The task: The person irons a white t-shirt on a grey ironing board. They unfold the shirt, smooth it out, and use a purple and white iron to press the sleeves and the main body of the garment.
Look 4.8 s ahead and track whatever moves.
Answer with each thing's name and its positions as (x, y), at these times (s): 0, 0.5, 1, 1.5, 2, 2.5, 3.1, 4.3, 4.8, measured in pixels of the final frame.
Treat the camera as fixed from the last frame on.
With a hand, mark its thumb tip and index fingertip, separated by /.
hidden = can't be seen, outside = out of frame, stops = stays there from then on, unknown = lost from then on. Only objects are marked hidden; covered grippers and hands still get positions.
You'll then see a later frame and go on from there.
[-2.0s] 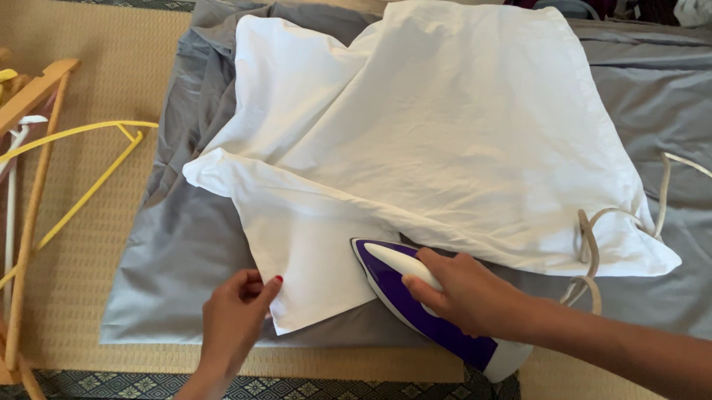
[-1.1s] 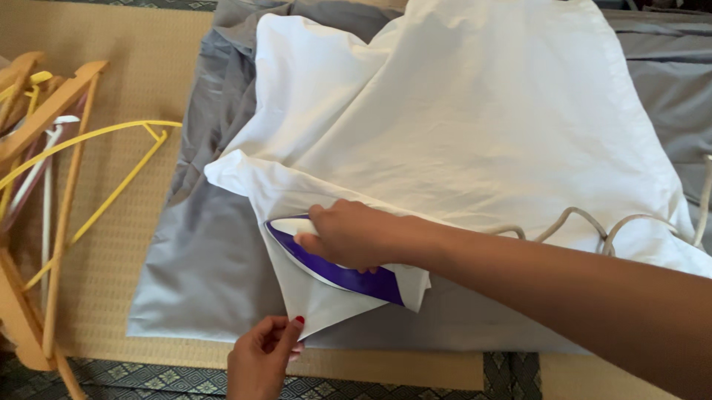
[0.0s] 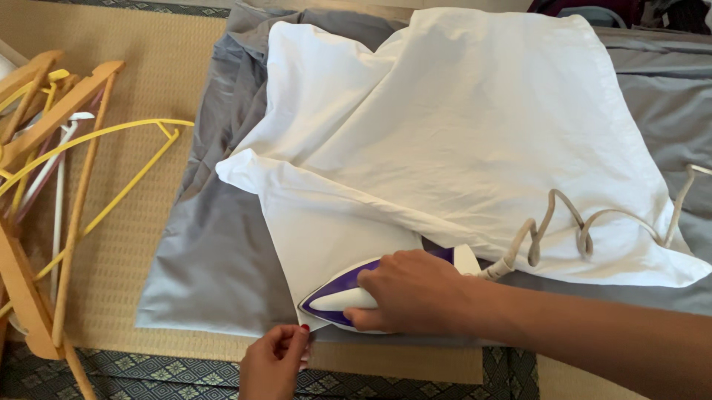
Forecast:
purple and white iron: (389, 291) (357, 291) (425, 286) (424, 284) (352, 250) (346, 261) (382, 291) (345, 294) (409, 289)
white t-shirt: (451, 156) (447, 158) (445, 160) (436, 165) (426, 166) (423, 170) (424, 173) (427, 169) (431, 160)
left hand: (304, 329)/(305, 334) (302, 332)/(304, 335) (302, 330)/(302, 336) (278, 287)/(278, 285) (270, 190)/(267, 190) (257, 176)/(260, 174) (258, 175)/(256, 172) (254, 175)/(250, 174) (269, 209)/(266, 207)
right hand: (348, 318)/(391, 301) (312, 311)/(353, 300) (382, 292)/(417, 280) (398, 284)/(408, 262) (319, 236)/(333, 227) (307, 247)/(323, 238) (348, 275)/(369, 264) (300, 292)/(318, 278) (375, 276)/(393, 265)

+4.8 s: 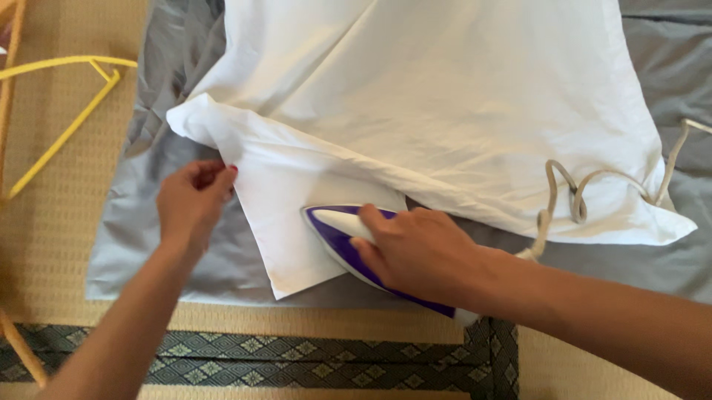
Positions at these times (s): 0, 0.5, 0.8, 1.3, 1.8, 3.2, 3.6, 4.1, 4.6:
purple and white iron: (392, 256) (404, 238) (344, 216) (329, 232) (410, 262) (366, 264) (452, 251) (612, 263) (695, 209)
left hand: (232, 170)/(229, 167) (254, 201)/(251, 212) (252, 209)/(251, 218) (225, 262)/(236, 264) (246, 201)/(243, 204) (233, 225)/(243, 234) (263, 235)/(263, 245) (261, 230)/(256, 235) (225, 212)/(230, 226)
right hand: (354, 243)/(375, 230) (364, 219)/(383, 211) (300, 199)/(322, 189) (277, 224)/(297, 208) (367, 259)/(386, 244) (322, 283)/(346, 264) (418, 241)/(431, 222) (583, 231)/(588, 226) (691, 154)/(699, 160)

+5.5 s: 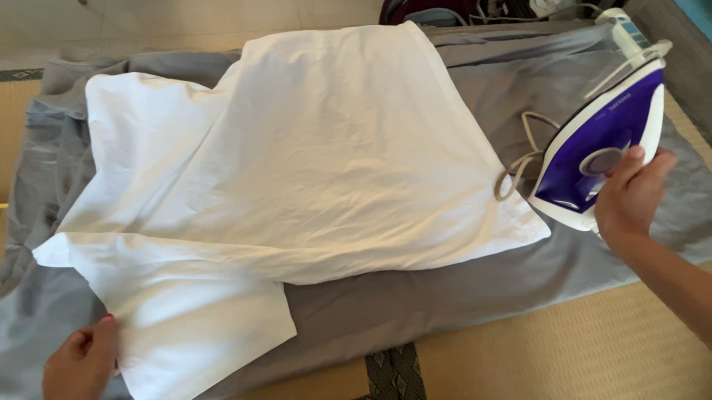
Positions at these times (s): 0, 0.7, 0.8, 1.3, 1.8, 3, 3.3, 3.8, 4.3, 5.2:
purple and white iron: (601, 150) (620, 191) stops
white t-shirt: (291, 183) (295, 177) (291, 179) (308, 191) (313, 204) (308, 203) (307, 200) (305, 199) (313, 199) (312, 225)
left hand: (113, 319)/(111, 339) (125, 293)/(130, 308) (125, 296)/(134, 310) (115, 327)/(118, 340) (105, 383)/(91, 397) (41, 264)/(22, 251) (56, 235)/(60, 251) (1, 219)/(3, 225) (83, 280)/(74, 301) (106, 363)/(88, 379)
right hand: (635, 151)/(637, 165) (573, 250)/(591, 254) (549, 248)/(544, 250) (528, 222)/(525, 223) (544, 253)/(544, 252) (548, 238)/(546, 243) (549, 230)/(545, 237) (548, 232)/(543, 236) (542, 238)/(538, 245) (554, 265)/(551, 270)

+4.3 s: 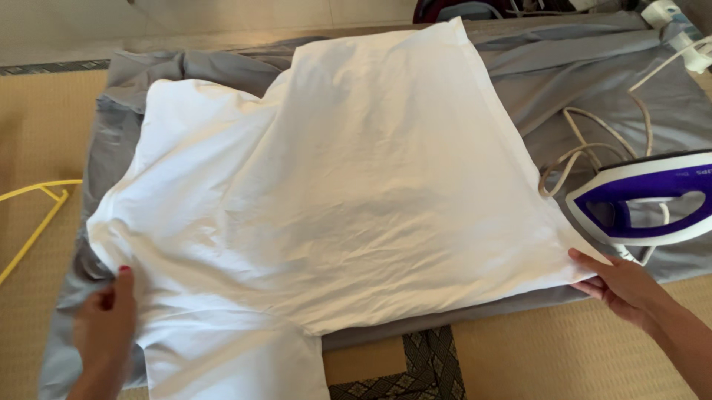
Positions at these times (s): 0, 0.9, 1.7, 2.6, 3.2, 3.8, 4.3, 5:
purple and white iron: (647, 200) (647, 200) (689, 175) (604, 265) (582, 269) (516, 282) (454, 297) (437, 307)
white t-shirt: (339, 202) (337, 228) (334, 213) (325, 210) (316, 206) (323, 209) stops
left hand: (131, 271)/(123, 289) (147, 347)/(132, 360) (95, 274)/(89, 275) (114, 315)/(85, 329) (323, 344)/(327, 333) (303, 354)/(318, 337) (303, 362)/(319, 343) (303, 362)/(305, 346)
right hand: (576, 252)/(571, 259) (589, 281)/(586, 285) (684, 170)/(666, 183) (553, 301)/(595, 276) (541, 302)/(558, 275) (475, 320)/(489, 290) (408, 337)/(438, 309) (393, 339)/(430, 314)

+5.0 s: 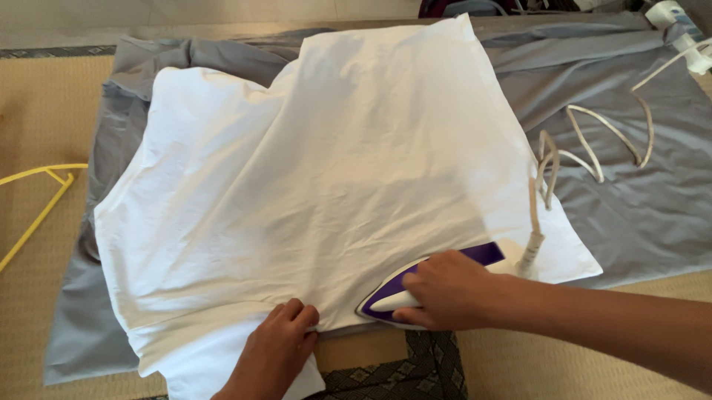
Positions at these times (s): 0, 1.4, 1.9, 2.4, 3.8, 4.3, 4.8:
purple and white iron: (443, 287) (408, 281) (405, 278) (397, 280) (470, 297) (390, 308) (507, 288)
white t-shirt: (332, 191) (336, 203) (329, 199) (330, 202) (328, 203) (326, 212) (321, 217)
left hand: (311, 335)/(313, 321) (291, 316)/(293, 306) (268, 300)/(269, 293) (250, 279)/(250, 274) (93, 243)/(84, 252) (231, 241)/(202, 224) (350, 343)/(347, 328)
right hand: (399, 316)/(434, 294) (384, 290)/(382, 269) (389, 293)/(390, 276) (372, 295)/(412, 276) (448, 319)/(481, 296) (368, 324)/(412, 297) (491, 307)/(511, 278)

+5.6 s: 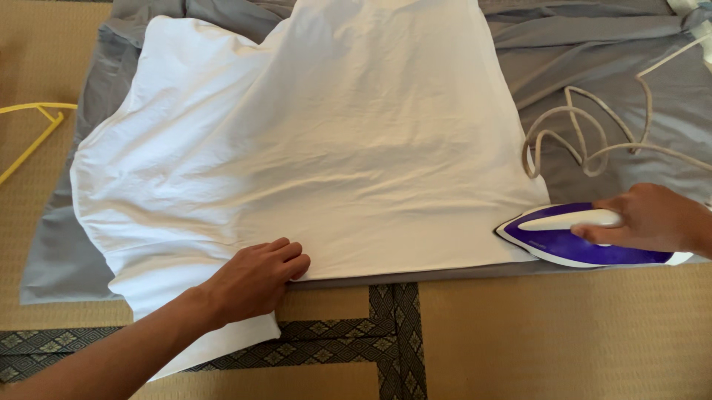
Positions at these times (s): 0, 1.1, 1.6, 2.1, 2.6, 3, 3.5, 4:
purple and white iron: (590, 234) (358, 246) (306, 218) (271, 214) (251, 206) (195, 207) (200, 209) (169, 211)
white t-shirt: (311, 150) (305, 151) (309, 148) (298, 149) (297, 147) (300, 142) (305, 142) (316, 145)
left hand: (282, 275)/(291, 274) (260, 296)/(260, 285) (91, 221)/(63, 231) (66, 226)/(67, 244) (76, 226)/(79, 248) (84, 228)/(88, 247) (80, 210)/(84, 225) (87, 188)/(88, 195)
right hand: (577, 233)/(601, 235) (328, 257)/(376, 238) (272, 224)/(325, 215) (240, 223)/(293, 205) (222, 214)/(278, 193) (152, 212)/(207, 191) (164, 218)/(214, 194) (124, 219)/(172, 196)

